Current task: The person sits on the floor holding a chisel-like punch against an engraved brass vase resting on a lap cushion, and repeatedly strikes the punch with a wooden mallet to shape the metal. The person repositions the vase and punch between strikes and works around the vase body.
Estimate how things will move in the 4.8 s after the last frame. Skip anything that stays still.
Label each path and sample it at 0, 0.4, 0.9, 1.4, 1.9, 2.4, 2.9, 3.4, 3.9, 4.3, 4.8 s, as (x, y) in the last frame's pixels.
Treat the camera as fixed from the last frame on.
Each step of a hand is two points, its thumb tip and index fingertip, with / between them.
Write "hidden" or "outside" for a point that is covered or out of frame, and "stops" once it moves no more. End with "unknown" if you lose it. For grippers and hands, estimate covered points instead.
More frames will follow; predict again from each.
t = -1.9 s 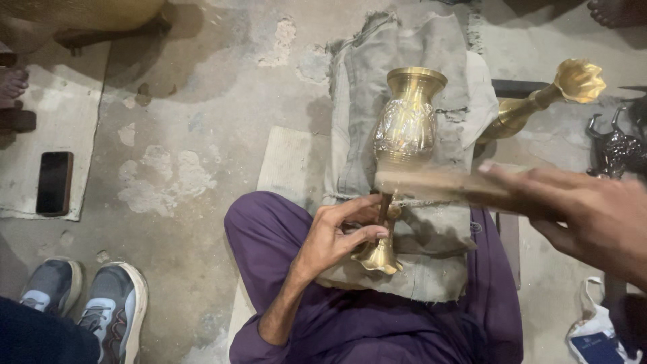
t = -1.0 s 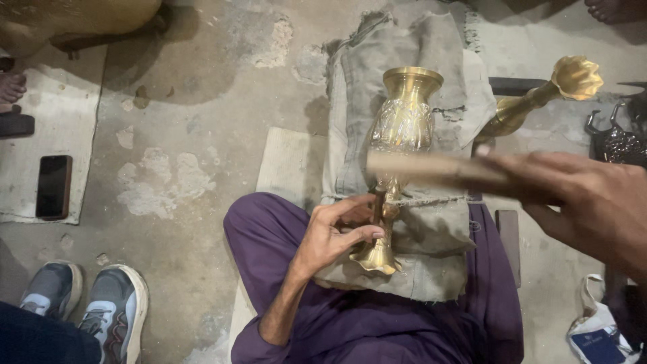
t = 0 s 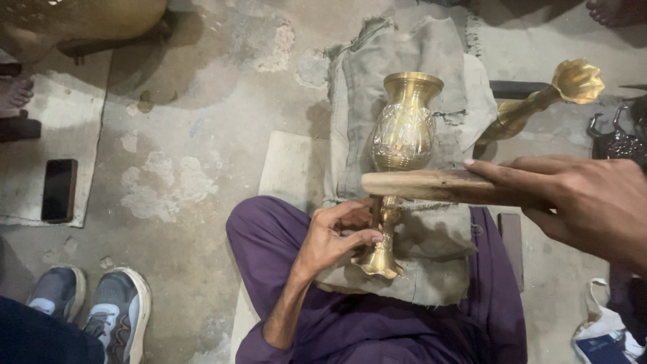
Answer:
flat wooden mallet stick: (470, 187) (480, 157) (474, 166) (585, 222) (501, 187) (482, 190) (496, 191) (497, 186) (516, 178) (495, 200) (523, 179)
metal chisel punch: (376, 211) (374, 211) (374, 210) (321, 194) (394, 190) (409, 192) stops
left hand: (378, 236)/(375, 203) (376, 237)/(376, 200) (376, 236)/(373, 201) (331, 208)/(320, 179) (398, 210)/(393, 173) (404, 213)/(411, 177) (402, 208)/(408, 176) (401, 208)/(407, 175) (403, 213)/(411, 176) (402, 209)/(405, 174) (401, 213)/(406, 176)
right hand: (530, 205)/(490, 174) (525, 198)/(506, 148) (513, 197)/(484, 153) (497, 263)/(516, 230) (475, 243)/(491, 210) (487, 232)/(506, 188) (503, 222)/(512, 175) (500, 220)/(509, 171) (511, 222)/(534, 170) (504, 227)/(504, 180) (519, 234)/(529, 171)

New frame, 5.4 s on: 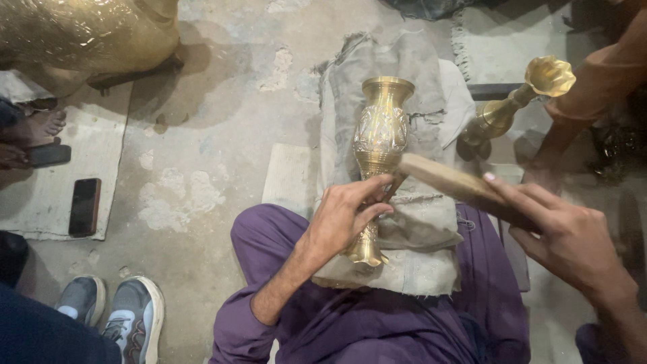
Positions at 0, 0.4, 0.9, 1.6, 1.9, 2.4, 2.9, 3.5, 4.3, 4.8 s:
flat wooden mallet stick: (482, 195) (491, 181) (489, 184) (484, 182) (484, 180) (487, 175) (494, 150) (492, 163) (477, 149) (477, 145)
metal chisel punch: (392, 187) (393, 189) (391, 188) (387, 191) (386, 193) (383, 191) (381, 193) (378, 194) (374, 194) (372, 190)
left hand: (390, 209)/(391, 175) (385, 207)/(389, 174) (386, 211)/(387, 177) (383, 212)/(383, 176) (382, 212)/(384, 177) (381, 214)/(379, 178) (379, 213)/(378, 178) (376, 213)/(377, 179) (372, 213)/(370, 180) (372, 211)/(367, 177)
right hand: (507, 227)/(499, 175) (516, 214)/(508, 163) (517, 221)/(502, 169) (510, 217)/(494, 163) (515, 211)/(494, 161) (515, 207)/(490, 157) (514, 200)/(496, 158) (519, 199)/(483, 152) (520, 189)/(481, 141) (513, 192)/(482, 147)

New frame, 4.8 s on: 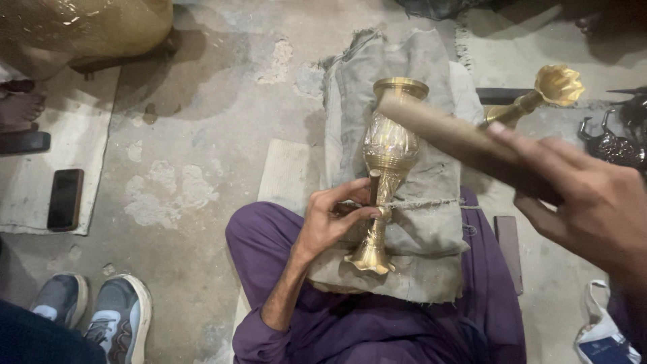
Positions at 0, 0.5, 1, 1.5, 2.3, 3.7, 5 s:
flat wooden mallet stick: (483, 151) (388, 261) (378, 267) (375, 272) (538, 235) (477, 190) (494, 207)
metal chisel punch: (373, 192) (304, 256) hidden hidden (347, 192) (408, 193) (408, 193)
left hand: (373, 213)/(369, 178) (317, 255)/(320, 238) (341, 269)/(342, 250) (339, 268)/(343, 250) (352, 196)/(332, 160) (402, 212)/(409, 178) (402, 212)/(411, 177)
right hand: (516, 199)/(489, 153) (419, 284)/(410, 248) (401, 283)/(388, 249) (402, 287)/(389, 253) (431, 263)/(447, 252) (484, 227)/(493, 185) (511, 238)/(505, 189)

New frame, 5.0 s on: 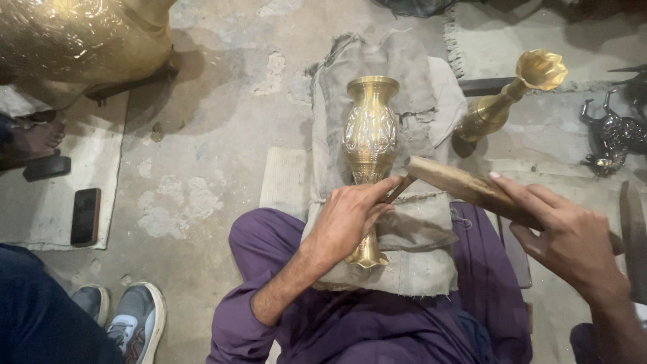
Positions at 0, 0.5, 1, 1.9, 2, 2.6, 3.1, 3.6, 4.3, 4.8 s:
flat wooden mallet stick: (492, 198) (488, 199) (504, 186) (491, 185) (511, 164) (482, 187) (487, 183) (485, 180) (501, 166) (485, 170)
metal chisel punch: (398, 189) (394, 189) (394, 189) (392, 189) (391, 190) (389, 192) (391, 194) (385, 193) stops
left hand: (394, 208)/(400, 173) (393, 209)/(396, 174) (388, 212)/(391, 175) (387, 211)/(392, 175) (388, 211)/(391, 175) (385, 211)/(386, 174) (384, 216)/(388, 180) (383, 218)/(384, 178) stops
right hand: (513, 229)/(502, 179) (502, 230)/(494, 182) (503, 214)/(508, 166) (503, 213)/(496, 164) (505, 210)/(501, 160) (510, 219)/(497, 162) (517, 214)/(504, 158) (512, 210)/(499, 155) (522, 199)/(498, 147) (526, 189)/(490, 146)

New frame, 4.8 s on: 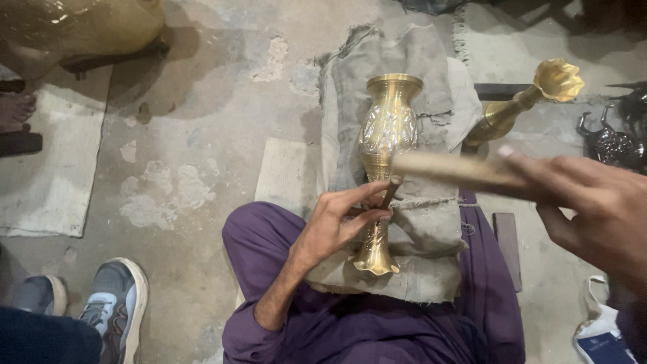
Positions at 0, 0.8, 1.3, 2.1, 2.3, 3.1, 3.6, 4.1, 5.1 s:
flat wooden mallet stick: (493, 177) (483, 175) (475, 174) (472, 177) (469, 196) (387, 259) (408, 238) (540, 226) (474, 208)
metal chisel punch: (388, 195) (382, 196) (380, 195) (375, 192) (317, 201) (313, 226) (311, 242) (355, 191) (387, 193)
left hand: (383, 217)/(390, 180) (377, 215)/(379, 180) (377, 215)/(375, 181) (373, 214)/(369, 179) (332, 217)/(320, 191) (357, 274)/(357, 270) (323, 252)/(321, 222) (365, 207)/(354, 163) (388, 216)/(396, 171)
right hand: (532, 198)/(502, 153) (532, 192)/(499, 152) (526, 187)/(485, 150) (526, 196)/(489, 159) (488, 237)/(486, 196) (411, 274)/(399, 244) (426, 277)/(424, 235) (425, 259)/(435, 248) (460, 254)/(473, 227)

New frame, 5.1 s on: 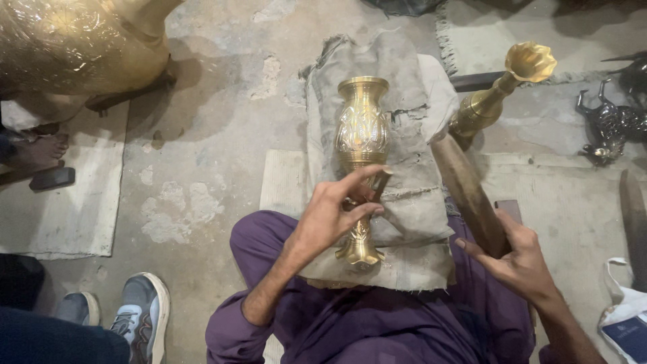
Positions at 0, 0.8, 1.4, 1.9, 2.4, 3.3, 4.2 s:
flat wooden mallet stick: (471, 197) (464, 194) (477, 190) (485, 193) (482, 188) (502, 158) (477, 183)
right hand: (462, 245)/(473, 217) (477, 233)/(484, 191) (493, 216)/(487, 163) (508, 220)/(496, 168) (506, 219)/(492, 168) (514, 209)/(502, 152) (518, 212)/(491, 163)

